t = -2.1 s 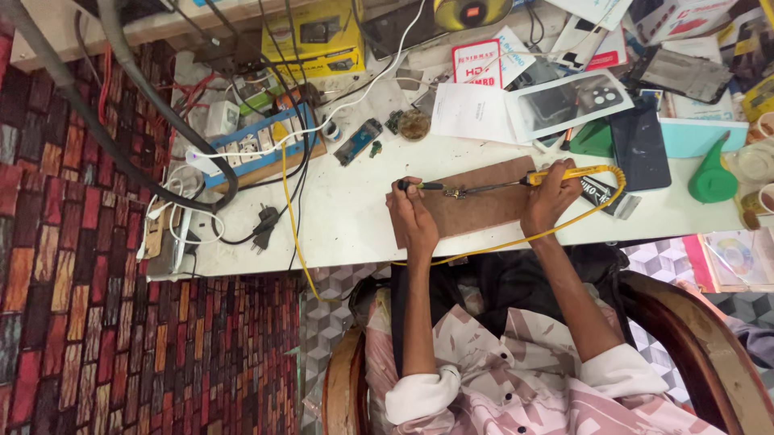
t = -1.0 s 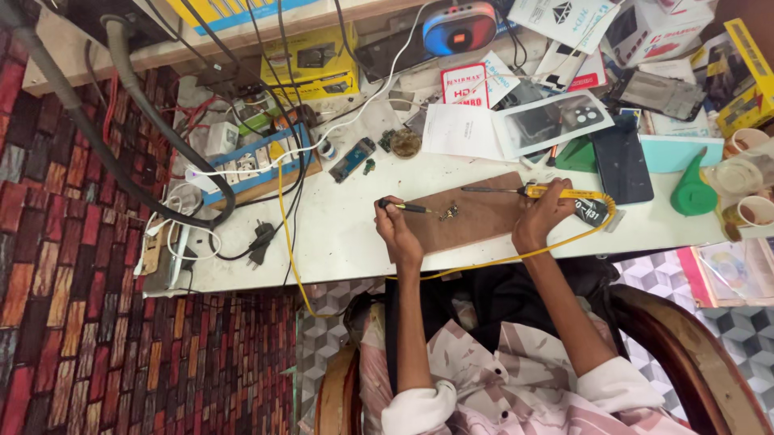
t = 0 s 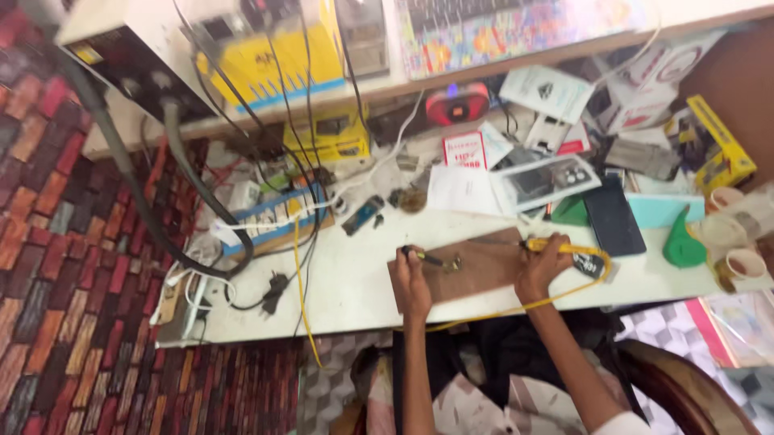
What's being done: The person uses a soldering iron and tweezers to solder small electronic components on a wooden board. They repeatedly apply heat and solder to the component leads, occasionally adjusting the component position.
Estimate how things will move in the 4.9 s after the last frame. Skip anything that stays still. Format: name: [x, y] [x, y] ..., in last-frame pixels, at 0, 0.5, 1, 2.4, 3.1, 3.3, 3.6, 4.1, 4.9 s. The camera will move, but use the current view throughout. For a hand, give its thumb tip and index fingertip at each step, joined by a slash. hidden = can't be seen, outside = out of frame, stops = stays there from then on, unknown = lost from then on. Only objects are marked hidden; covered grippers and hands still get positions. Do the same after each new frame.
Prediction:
yellow soldering iron: [539, 244] [548, 239] [532, 250] [523, 253] stops
right hand: [563, 231]/[551, 239] [573, 229]/[558, 240] [562, 233]/[543, 244] [544, 237]/[531, 253] [552, 237]/[535, 248] [552, 238]/[535, 249] [550, 239]/[536, 250] [546, 238]/[536, 257] [546, 231]/[536, 248]

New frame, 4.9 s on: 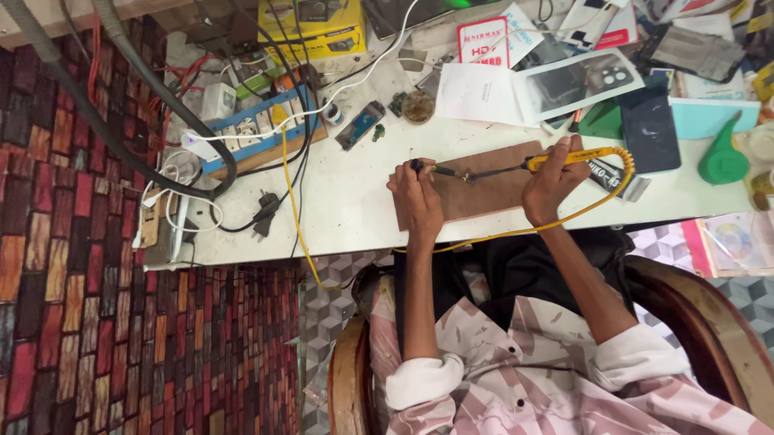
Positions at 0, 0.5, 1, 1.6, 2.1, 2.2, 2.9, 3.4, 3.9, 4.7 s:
yellow soldering iron: [538, 163] [536, 159] [533, 152] [529, 155] [550, 142] [553, 137] [547, 143] [545, 139] [547, 139] [536, 129]
thin black and yellow tweezers tool: [438, 169] [437, 168] [437, 167] [417, 186] [426, 155] [425, 155] [441, 153] [427, 146] [409, 161] [372, 167]
left hand: [425, 168]/[431, 164] [423, 169]/[425, 163] [426, 167]/[424, 164] [404, 179]/[414, 180] [415, 139]/[420, 143] [412, 140]/[417, 143] [431, 143]/[438, 145] [416, 142]/[424, 143] [393, 162]/[399, 157] [359, 159]/[370, 151]
right hand: [566, 138]/[551, 159] [560, 135]/[545, 155] [543, 133]/[538, 145] [550, 132]/[541, 152] [583, 134]/[558, 138] [582, 133]/[556, 134] [575, 139]/[553, 138] [573, 134]/[549, 136] [574, 136]/[552, 139] [539, 126]/[533, 120]

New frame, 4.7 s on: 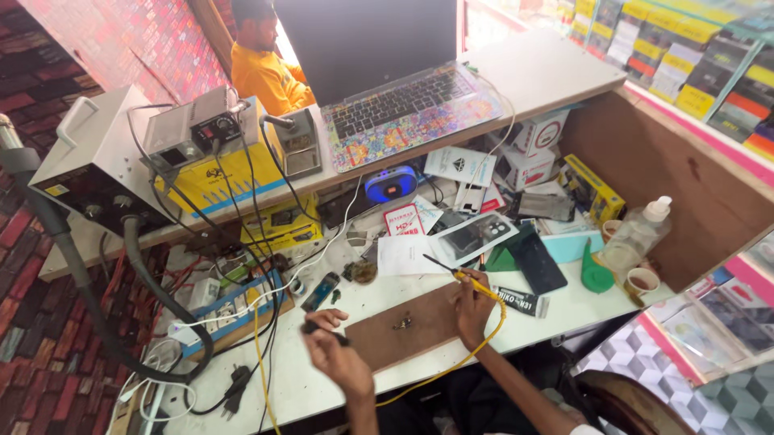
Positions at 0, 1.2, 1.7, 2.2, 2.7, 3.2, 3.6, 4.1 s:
yellow soldering iron: [466, 279] [469, 272] [470, 273] [470, 273] [462, 272] [477, 284] [475, 298] [467, 287]
thin black and yellow tweezers tool: [329, 334] hidden hidden hidden [371, 330] [374, 303] [385, 311] [376, 317]
right hand: [467, 277]/[462, 273] [468, 273]/[465, 265] [468, 259]/[468, 250] [475, 272]/[472, 260] [462, 275]/[461, 265] [491, 267]/[478, 280] [488, 276]/[478, 292] [479, 276]/[467, 284]

